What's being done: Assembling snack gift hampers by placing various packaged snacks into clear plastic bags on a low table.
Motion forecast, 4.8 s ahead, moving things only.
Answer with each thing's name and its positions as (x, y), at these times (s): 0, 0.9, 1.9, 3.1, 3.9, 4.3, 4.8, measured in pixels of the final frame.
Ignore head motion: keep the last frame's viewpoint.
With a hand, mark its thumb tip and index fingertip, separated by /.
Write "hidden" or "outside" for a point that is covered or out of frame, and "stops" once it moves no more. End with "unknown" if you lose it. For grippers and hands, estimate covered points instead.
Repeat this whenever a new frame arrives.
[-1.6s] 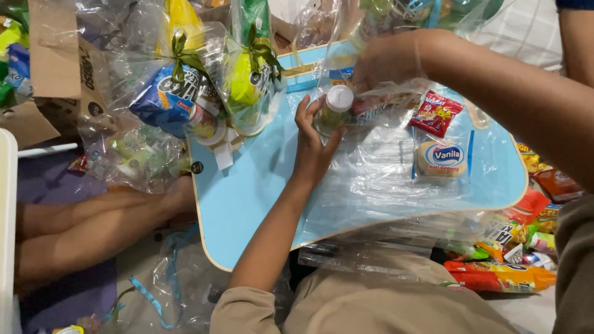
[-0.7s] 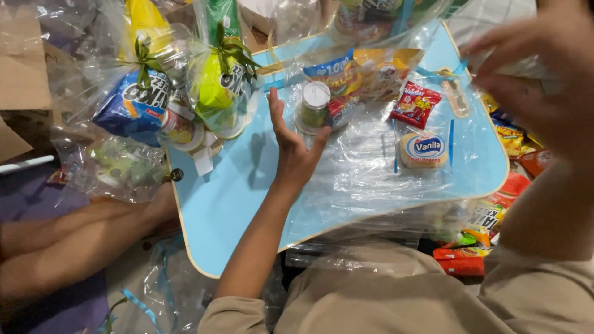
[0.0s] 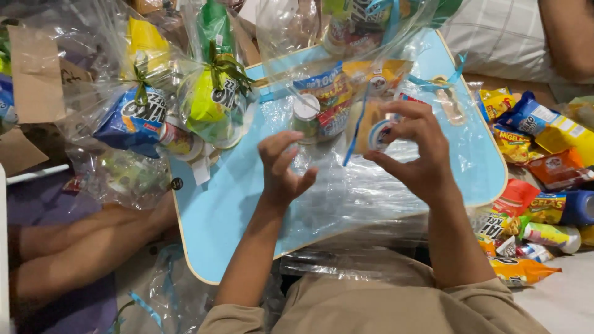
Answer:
Vanila bread packet: (374, 130) (342, 152) (323, 147) (340, 139) (340, 153) stops
left hand: (322, 172)/(298, 150) (328, 163)/(326, 132) (306, 156)/(316, 146) (321, 155)/(317, 169) (329, 164)/(318, 125) (328, 152)/(322, 128) (330, 157)/(320, 134)
right hand: (362, 152)/(386, 139) (357, 154)/(352, 134) (343, 167)/(344, 163) (358, 161)/(348, 157) (372, 151)/(358, 133) (358, 140)/(349, 133) (364, 148)/(352, 127)

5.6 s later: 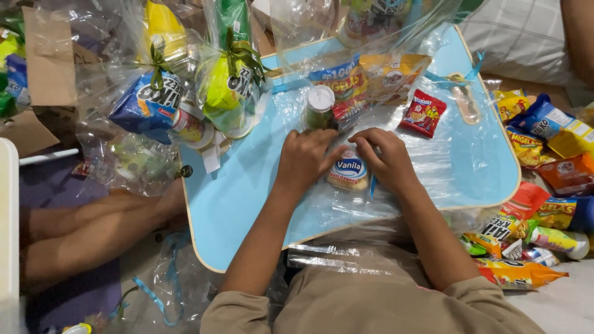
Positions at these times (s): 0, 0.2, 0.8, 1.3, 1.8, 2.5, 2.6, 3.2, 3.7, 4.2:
Vanila bread packet: (349, 169) (357, 172) (357, 145) (363, 151) (367, 153) (361, 143) (359, 145) (363, 143) stops
left hand: (347, 147)/(337, 132) (347, 147)/(339, 132) (342, 144)/(333, 133) (337, 138)/(332, 137) (346, 160)/(339, 134) (347, 158)/(333, 126) (349, 164)/(331, 123) (355, 161)/(340, 152) (352, 163)/(336, 159) (357, 164)/(331, 165)
right hand: (357, 138)/(352, 139) (368, 135)/(361, 137) (393, 130)/(375, 123) (405, 129)/(381, 125) (413, 126)/(387, 126) (393, 146)/(374, 125) (389, 140)/(371, 136) (385, 159)/(376, 122) (381, 149)/(377, 133) (381, 147)/(375, 131)

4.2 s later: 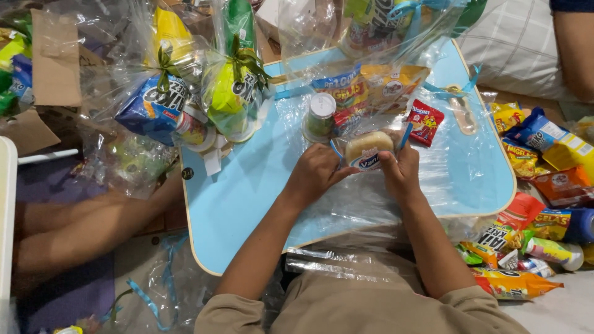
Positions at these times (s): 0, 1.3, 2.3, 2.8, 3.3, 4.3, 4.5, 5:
Vanila bread packet: (368, 151) (364, 152) (356, 153) stops
left hand: (359, 171)/(333, 171) (348, 176)/(343, 143) (352, 173)/(338, 143) (353, 172)/(338, 146) (353, 172)/(338, 144) stops
right hand: (382, 154)/(377, 139) (380, 159)/(376, 147) (358, 163)/(367, 135) (358, 162)/(367, 135) (358, 162)/(367, 134) (371, 151)/(371, 134) stops

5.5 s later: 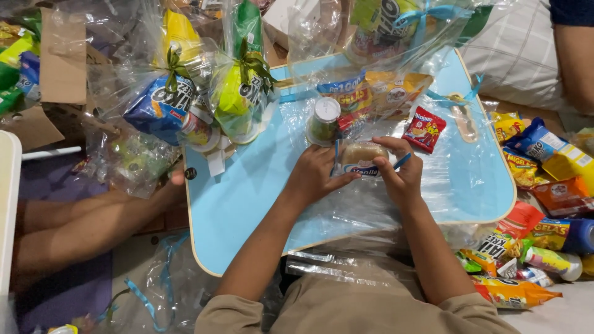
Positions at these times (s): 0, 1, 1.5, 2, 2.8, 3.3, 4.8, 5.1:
left hand: (359, 176)/(346, 146) (361, 179)/(349, 152) (363, 180)/(350, 151) (361, 179)/(349, 150) (355, 167)/(346, 142) (354, 165)/(347, 156) (351, 172)/(341, 173) (347, 166)/(337, 168)
right hand: (377, 158)/(376, 138) (380, 160)/(377, 142) (378, 161)/(377, 143) (379, 160)/(377, 142) (386, 158)/(372, 140) (381, 149)/(366, 144) (415, 142)/(392, 130) (409, 145)/(386, 136)

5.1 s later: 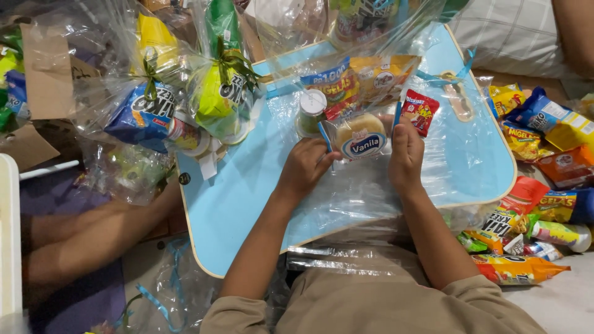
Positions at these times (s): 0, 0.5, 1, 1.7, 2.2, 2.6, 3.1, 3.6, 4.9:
Vanila bread packet: (361, 138) (363, 142) (365, 142) (366, 144) (345, 144) (358, 146) outside (375, 29) (386, 90)
clear plastic gift bag: (348, 66) (348, 66) (348, 66) (348, 66) (348, 66) (348, 66) (348, 66) (366, 61) (365, 70)
left hand: (340, 155)/(330, 157) (340, 151)/(328, 160) (343, 155)/(328, 164) (337, 155)/(329, 131) (336, 158)/(323, 131) (346, 171)/(331, 146) outside (361, 41)/(351, 17) (346, 82)/(353, 78)
right hand: (403, 127)/(379, 119) (405, 124)/(383, 130) (407, 124)/(385, 129) (411, 128)/(388, 128) (395, 141)/(386, 106) (523, 88)/(525, 38) outside (453, 29)/outside (431, 18)/(432, 7)

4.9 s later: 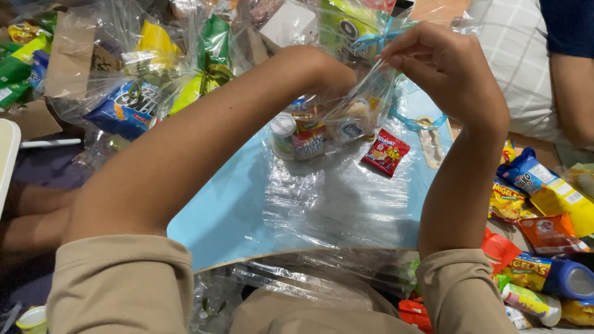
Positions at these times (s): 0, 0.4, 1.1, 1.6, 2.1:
Vanila bread packet: (354, 122) (352, 127) (343, 134) stops
clear plastic gift bag: (339, 100) (340, 100) (336, 101) (323, 96) (323, 100)
left hand: (320, 108)/(331, 105) (341, 122)/(339, 108) (332, 94)/(333, 88) (199, 86)/(148, 28) (239, 97)/(238, 85)
right hand: (389, 64)/(390, 54) (387, 66)/(389, 61) (395, 64)/(399, 56) (395, 69)/(393, 60) (396, 74)/(371, 56)

